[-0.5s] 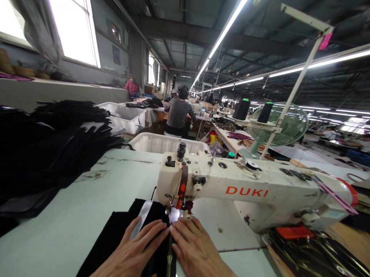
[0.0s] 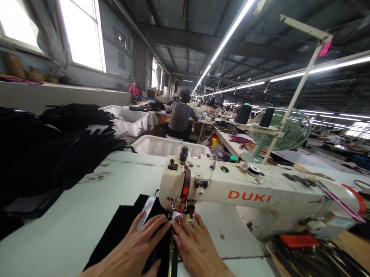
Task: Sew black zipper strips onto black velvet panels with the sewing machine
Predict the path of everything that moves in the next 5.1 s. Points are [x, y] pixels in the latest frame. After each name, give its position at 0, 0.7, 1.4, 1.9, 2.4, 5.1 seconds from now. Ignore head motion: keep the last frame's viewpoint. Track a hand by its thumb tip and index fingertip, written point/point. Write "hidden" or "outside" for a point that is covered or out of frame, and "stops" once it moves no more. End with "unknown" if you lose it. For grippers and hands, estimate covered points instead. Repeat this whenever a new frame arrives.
black velvet panel with leather trim and gold rings: [134, 239] [134, 245] [117, 276] [120, 269] [119, 270] [130, 245]
black zipper strip with gold teeth: [172, 250] [171, 260] outside [188, 248] [177, 275] [171, 250]
left hand: [155, 258]/[174, 225] [152, 252]/[175, 225] outside/[148, 274] [141, 273]/outside outside/[156, 271] outside
right hand: [173, 234]/[171, 220] [181, 233]/[171, 222] outside [194, 257]/[190, 259] outside unknown

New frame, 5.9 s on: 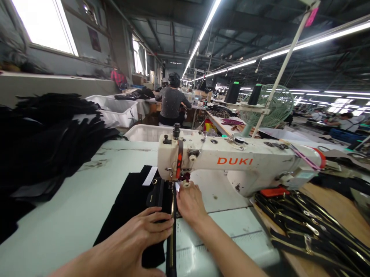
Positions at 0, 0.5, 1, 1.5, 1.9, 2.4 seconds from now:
black velvet panel with leather trim and gold rings: [138, 209] [136, 212] [134, 213] [137, 198] [139, 189] [141, 181]
black zipper strip with gold teeth: [172, 219] [171, 226] [171, 220] [171, 203] [170, 197] [171, 192]
left hand: outside/[177, 236] [163, 276]/[179, 235] outside/[176, 234] unknown
right hand: [180, 190]/[178, 190] [179, 188]/[178, 189] [183, 188]/[179, 184] [184, 201]/[172, 191] [186, 202]/[173, 198] [181, 207]/[170, 203]

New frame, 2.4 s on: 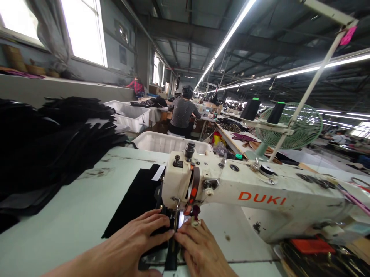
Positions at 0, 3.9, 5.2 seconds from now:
black velvet panel with leather trim and gold rings: [142, 204] outside hidden
black zipper strip with gold teeth: [175, 223] [175, 267] hidden
left hand: outside/[178, 235] outside [166, 236]/[164, 242]
right hand: [185, 247]/[172, 240] outside unknown

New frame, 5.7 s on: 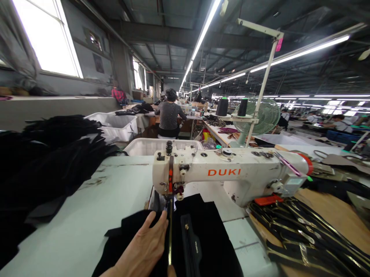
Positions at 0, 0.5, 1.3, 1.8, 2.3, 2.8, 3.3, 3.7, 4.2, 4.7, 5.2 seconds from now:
black velvet panel with leather trim and gold rings: hidden [201, 227] [197, 217] [198, 217] [197, 217] [196, 213] [196, 212] [197, 213] [205, 237] stops
black zipper strip with gold teeth: hidden [171, 230] [168, 224] [168, 223] [168, 223] [168, 220] [169, 220] [168, 221] [171, 237] [172, 233] [169, 236]
plain black velvet panel: [134, 246] [135, 239] [136, 228] [137, 226] [136, 226] [137, 224] [138, 223] [137, 224] [129, 251] [129, 252] [125, 256]
left hand: [157, 237]/[173, 227] [161, 251]/[169, 223] [157, 251]/[169, 217] [155, 244]/[170, 216] [148, 236]/[169, 219] [152, 237]/[169, 216] [155, 245]/[171, 210] [157, 242]/[170, 208] outside/[164, 267] outside/[158, 259] outside/[174, 276]

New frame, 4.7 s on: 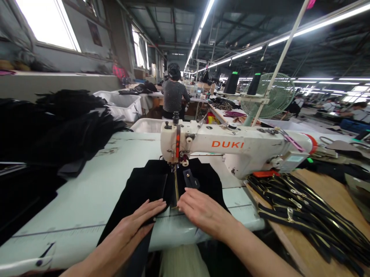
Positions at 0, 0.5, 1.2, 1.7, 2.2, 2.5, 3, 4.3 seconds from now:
black velvet panel with leather trim and gold rings: [203, 192] [203, 195] [201, 191] [198, 179] [197, 171] [197, 168] [198, 171] [196, 167]
black zipper strip with gold teeth: [176, 191] [174, 193] [174, 190] [173, 180] [173, 172] [173, 167] stops
plain black velvet panel: [142, 200] [139, 202] [141, 198] [144, 184] [146, 173] [149, 167] [150, 165] [150, 164]
left hand: [149, 224]/[166, 207] [145, 237]/[178, 218] [155, 227]/[177, 221] unknown
right hand: [180, 210]/[179, 211] [177, 221]/[171, 212] [174, 212]/[172, 214] [176, 195]/[172, 198] [175, 183]/[172, 185] [177, 179]/[170, 177] [180, 178]/[179, 170] [179, 180]/[172, 176]

